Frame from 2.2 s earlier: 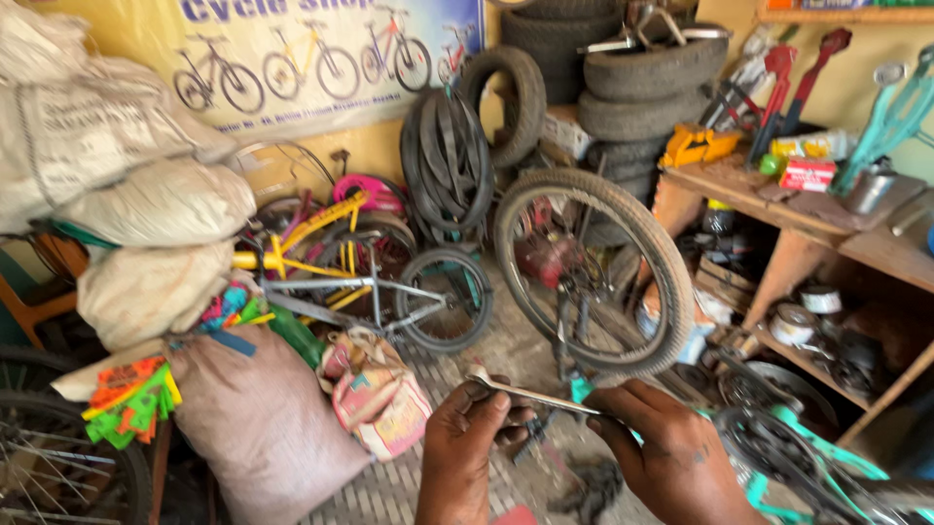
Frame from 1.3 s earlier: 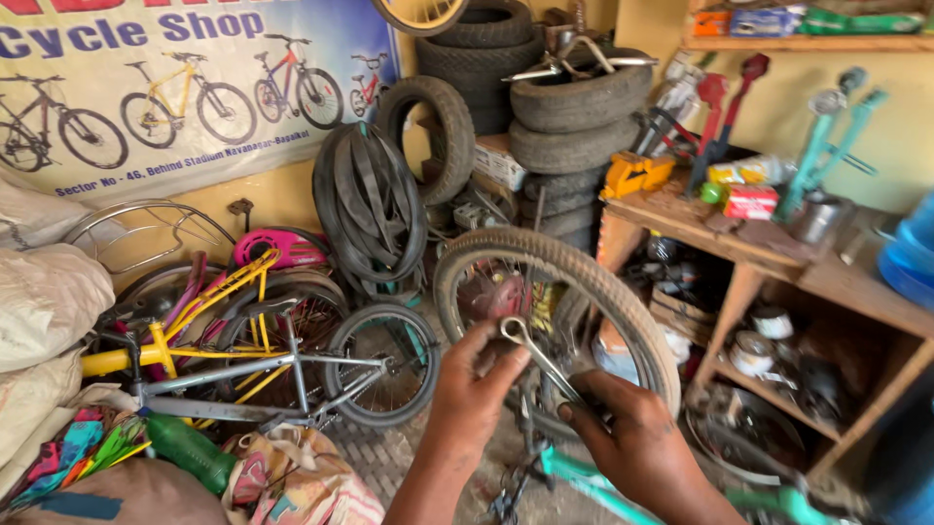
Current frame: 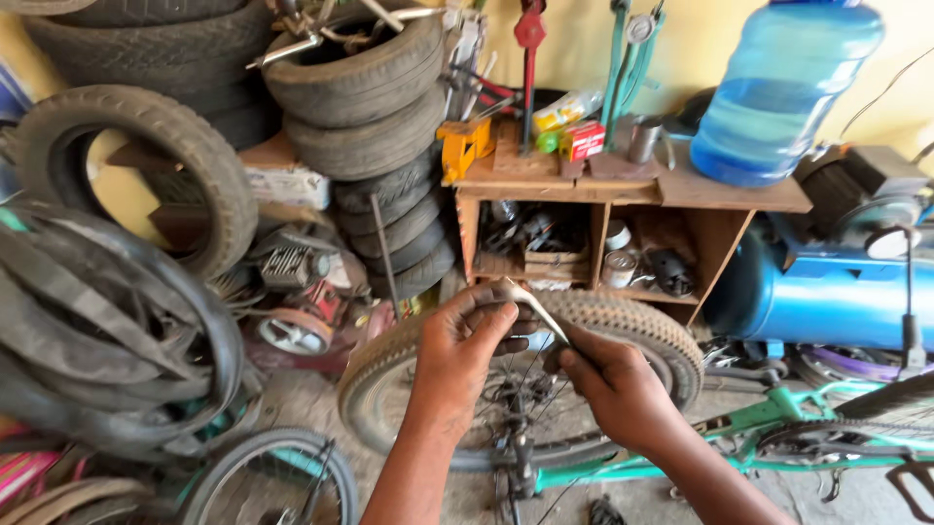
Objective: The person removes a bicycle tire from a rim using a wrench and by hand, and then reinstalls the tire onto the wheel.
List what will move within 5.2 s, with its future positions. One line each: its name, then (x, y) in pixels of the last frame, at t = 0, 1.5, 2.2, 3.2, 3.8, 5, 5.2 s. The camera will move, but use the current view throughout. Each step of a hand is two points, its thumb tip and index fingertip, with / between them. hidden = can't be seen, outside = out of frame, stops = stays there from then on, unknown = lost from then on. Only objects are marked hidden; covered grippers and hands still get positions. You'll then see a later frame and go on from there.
double-ended ring wrench: (543, 315) (511, 506) (482, 479) (518, 512) hidden (473, 321) (492, 385)
bicycle front wheel with knobby tire: (518, 386) (525, 428) (521, 434) (527, 432) (521, 422) (531, 428) (530, 430)
left hand: (511, 309)/(516, 295) (520, 350)/(556, 292) (525, 355)/(562, 298) (542, 346)/(581, 307) (532, 342)/(571, 296) (481, 318)/(497, 316) (486, 388)/(501, 385)
right hand: (561, 360)/(545, 337) (503, 503)/(505, 498) (454, 470)/(469, 484) (518, 512)/(516, 520) (521, 434)/(528, 433) (489, 270)/(529, 265) (521, 272)/(562, 265)

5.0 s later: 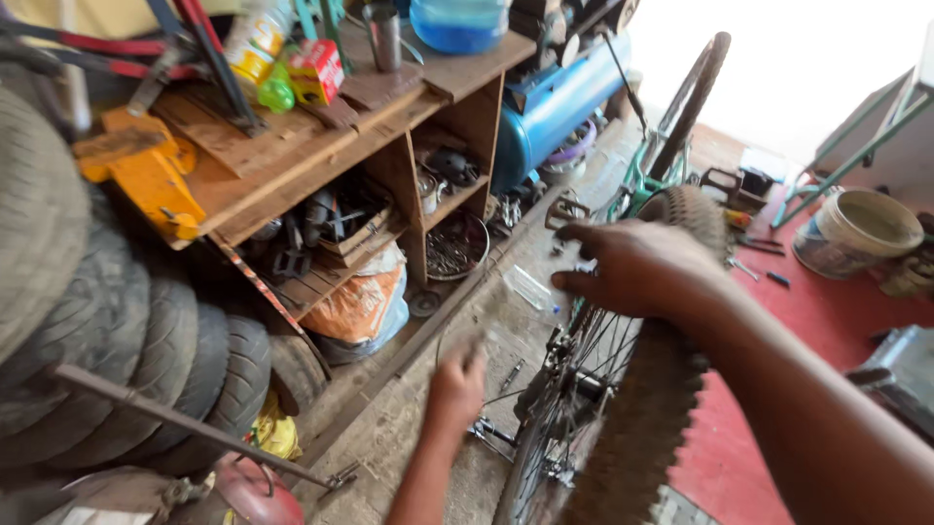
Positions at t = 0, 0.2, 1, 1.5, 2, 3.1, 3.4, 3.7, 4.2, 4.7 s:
double-ended ring wrench: (470, 365) (496, 396) (512, 403) (518, 399) (513, 415) (532, 345) (570, 259) (557, 305) (522, 377) (482, 420)
bicycle front wheel with knobby tire: (591, 382) (562, 365) (563, 374) (560, 361) (566, 364) (572, 331) (571, 333) (576, 350) (573, 355) (578, 360)
left hand: (482, 352)/(481, 331) (498, 405)/(500, 385) (507, 418)/(517, 386) (504, 424)/(521, 380) (499, 435)/(499, 433) (547, 347)/(548, 334) (586, 252)/(576, 241) (562, 321)/(555, 300) (529, 375)/(537, 350) (505, 394)/(503, 409)
right hand: (552, 283)/(562, 235) (562, 251)/(578, 205) (594, 222)/(609, 191) (501, 234)/(510, 177) (544, 203)/(568, 201) (543, 188)/(569, 187) (580, 238)/(603, 217) (586, 237)/(610, 222) (592, 230)/(618, 207) (595, 221)/(621, 193)

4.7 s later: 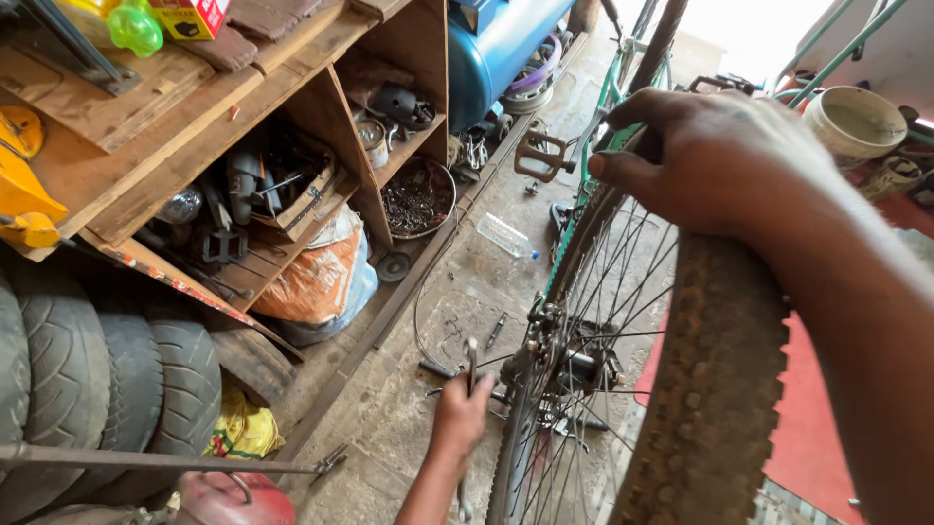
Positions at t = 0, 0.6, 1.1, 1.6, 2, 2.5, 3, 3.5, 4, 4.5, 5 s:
double-ended ring wrench: (467, 416) (509, 331) (518, 334) (515, 335) (517, 333) (542, 275) (723, 236) (751, 202) (745, 203) (744, 206) (735, 205)
bicycle front wheel with knobby tire: (587, 367) (593, 375) (593, 375) (582, 377) (588, 375) (621, 390) (745, 421) (777, 390) (779, 389) (777, 396) (766, 400)
left hand: (491, 381)/(490, 398) (534, 329)/(527, 334) (530, 328)/(523, 344) (532, 338)/(523, 362) (531, 334)/(529, 348) (573, 260)/(562, 298) (859, 213)/(813, 165) (836, 188)/(814, 150) (824, 193)/(809, 152) (820, 195)/(803, 159) (812, 191)/(796, 154)
right hand: (596, 167)/(628, 118) (605, 165)/(636, 114) (606, 170)/(638, 126) (608, 167)/(641, 115) (611, 160)/(647, 114) (626, 116)/(653, 86) (670, 326)/(658, 334) (615, 363)/(606, 374) (618, 366)/(612, 362) (616, 369)/(602, 363) (610, 377)/(601, 360)

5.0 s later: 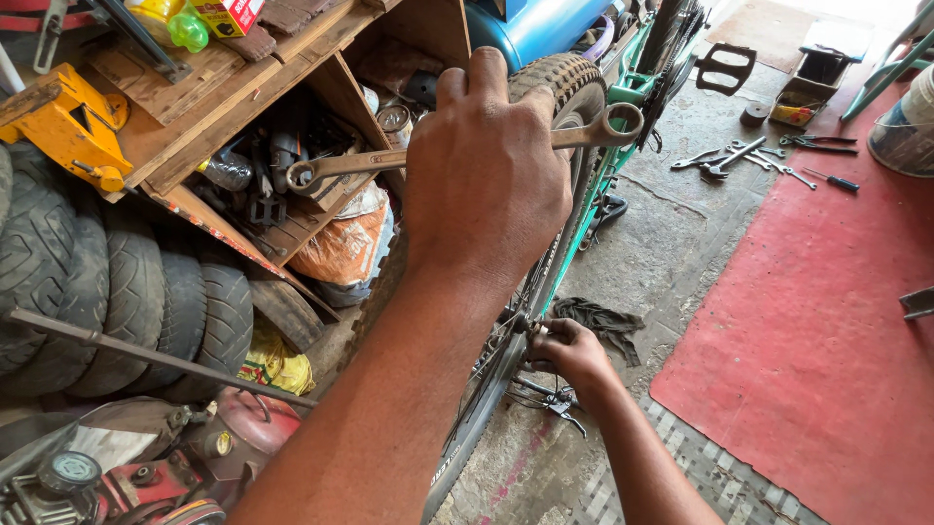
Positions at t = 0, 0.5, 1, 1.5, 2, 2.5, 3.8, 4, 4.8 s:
double-ended ring wrench: (464, 150) (467, 153) (471, 147) (483, 143) (489, 144) (496, 147) (374, 166) (380, 156) (441, 85)
bicycle front wheel with knobby tire: (496, 316) (494, 314) (491, 316) (500, 320) (502, 317) (510, 320) (358, 247) (367, 245) (406, 252)
left hand: (523, 137)/(524, 106) (529, 138)/(526, 108) (538, 137)/(530, 114) (555, 136)/(538, 115) (569, 134)/(548, 114) (583, 135)/(555, 116) (377, 125)/(399, 128) (359, 88)/(383, 81) (461, 282)/(464, 282)
right hand: (534, 336)/(538, 324) (540, 323)/(537, 322) (545, 319)/(540, 327) (554, 326)/(551, 320) (537, 328)/(541, 328) (554, 339)/(549, 339) (348, 179)/(366, 126) (375, 167)/(379, 87) (428, 101)/(448, 61)

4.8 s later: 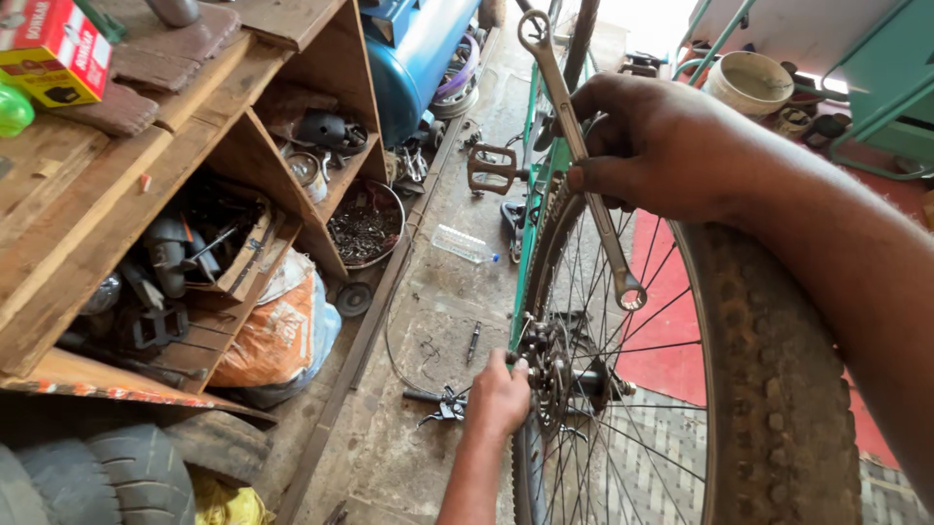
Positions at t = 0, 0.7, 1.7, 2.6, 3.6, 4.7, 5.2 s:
bicycle front wheel with knobby tire: (595, 384) (594, 388) (603, 387) (610, 388) stops
left hand: (517, 362)/(510, 359) (528, 373)/(504, 356) (515, 367)/(510, 370) (529, 370)/(530, 381) (526, 366)/(525, 374) (529, 361)/(532, 377) (535, 366)/(533, 379)
right hand: (574, 182)/(574, 126) (575, 179)/(569, 114) (573, 174)/(571, 112) (582, 170)/(579, 102) (577, 170)/(580, 107) stops

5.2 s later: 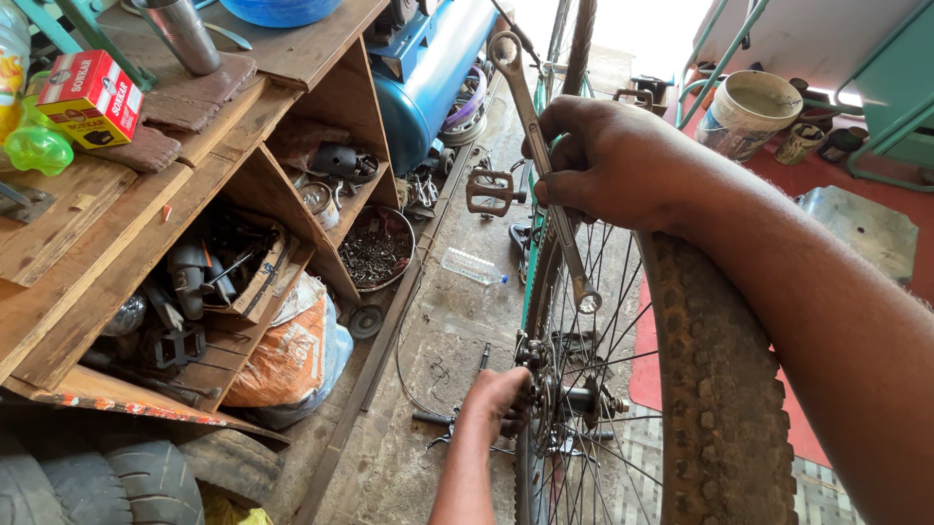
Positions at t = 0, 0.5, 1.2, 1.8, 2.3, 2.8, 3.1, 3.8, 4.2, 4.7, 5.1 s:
double-ended ring wrench: (544, 169) (543, 168) (846, 131) (653, 418) (712, 429) outside outside (909, 55) (770, 82) (676, 150) (642, 205)
bicycle front wheel with knobby tire: (584, 400) (586, 400) (643, 401) (710, 420) (901, 512) hidden hidden outside outside (702, 72) (656, 155)
left hand: (528, 379)/(526, 392) (524, 385)/(525, 386) (534, 318)/(530, 317) (847, 334)/(690, 236) outside unknown
right hand: (544, 194)/(544, 142) (543, 193)/(541, 137) (860, 96)/(846, 111) (622, 395)/(625, 419) (677, 406)/(674, 426) outside outside (889, 35)/(882, 49) (752, 70)/(750, 81) (665, 150)/(667, 156) (628, 205)/(628, 209)

